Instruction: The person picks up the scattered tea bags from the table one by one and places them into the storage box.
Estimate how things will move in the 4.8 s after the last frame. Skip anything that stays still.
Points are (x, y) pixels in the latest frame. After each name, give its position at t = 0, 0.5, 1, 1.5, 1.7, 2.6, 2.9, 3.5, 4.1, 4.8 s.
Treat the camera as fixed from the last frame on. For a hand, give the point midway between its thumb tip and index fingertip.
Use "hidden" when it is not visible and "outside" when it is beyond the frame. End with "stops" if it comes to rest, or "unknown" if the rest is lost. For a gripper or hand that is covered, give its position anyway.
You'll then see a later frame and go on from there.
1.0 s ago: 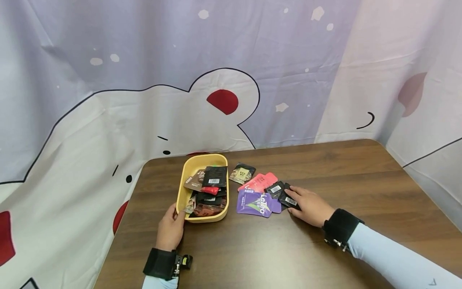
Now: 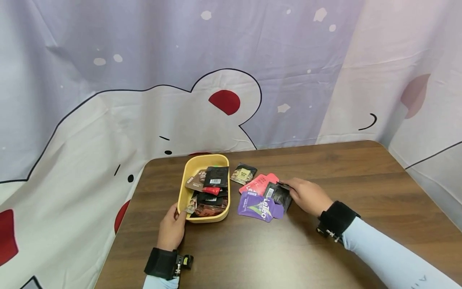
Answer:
black tea bag with barcode: (284, 185) (248, 177) (205, 183) (198, 184) (199, 191) (195, 195) stops
purple tea pouch: (259, 207) (259, 207) (259, 207) (259, 207) (259, 207) (259, 207) (259, 207) (253, 211) (252, 213) (252, 202)
right hand: (287, 186) (248, 179) (206, 184) (198, 184) (194, 187) (224, 188) (243, 193) (253, 216) (255, 220) (256, 203)

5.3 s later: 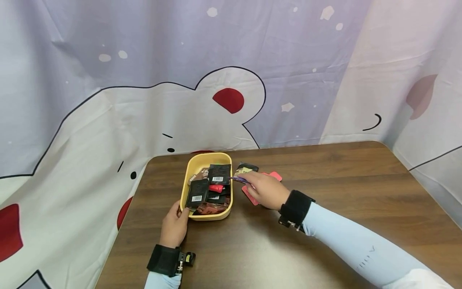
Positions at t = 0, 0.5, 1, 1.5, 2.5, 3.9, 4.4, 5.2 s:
purple tea pouch: (242, 180) (213, 168) (199, 162) (201, 170) stops
black tea bag with barcode: (275, 193) (275, 193) (275, 193) (275, 193) hidden (271, 199) (271, 194) (233, 183)
right hand: (243, 181) (215, 170) (202, 163) (202, 165) (231, 169) (273, 201) (274, 197) (233, 187)

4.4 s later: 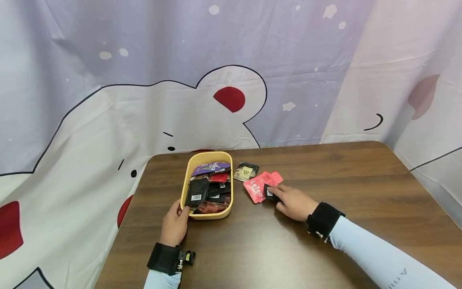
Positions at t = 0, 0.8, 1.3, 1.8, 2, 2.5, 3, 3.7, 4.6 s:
black tea bag with barcode: (271, 193) (235, 182) (203, 171) (200, 163) (200, 162) (205, 165) stops
right hand: (275, 196) (234, 186) (202, 176) (200, 166) (201, 164) (199, 165) (217, 161) (255, 186) (260, 190)

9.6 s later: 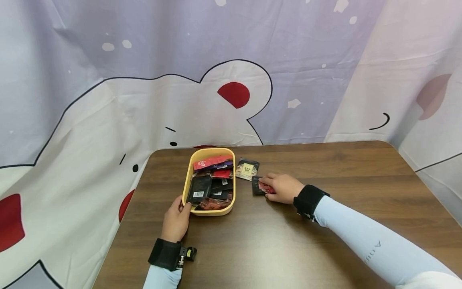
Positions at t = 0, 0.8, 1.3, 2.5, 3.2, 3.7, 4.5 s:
black tea bag with red picture: (263, 186) (251, 166) (224, 167) (202, 179) stops
right hand: (264, 188) (253, 171) (228, 169) (200, 177) (230, 162) (242, 172) (244, 175)

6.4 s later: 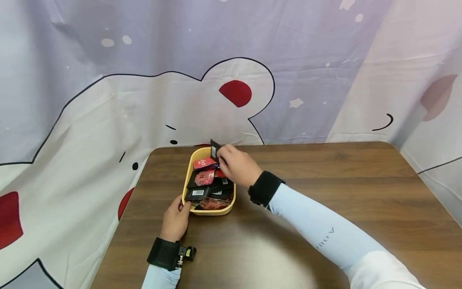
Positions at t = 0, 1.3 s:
black tea bag with yellow label: (216, 151) (207, 178)
right hand: (220, 159) (205, 176)

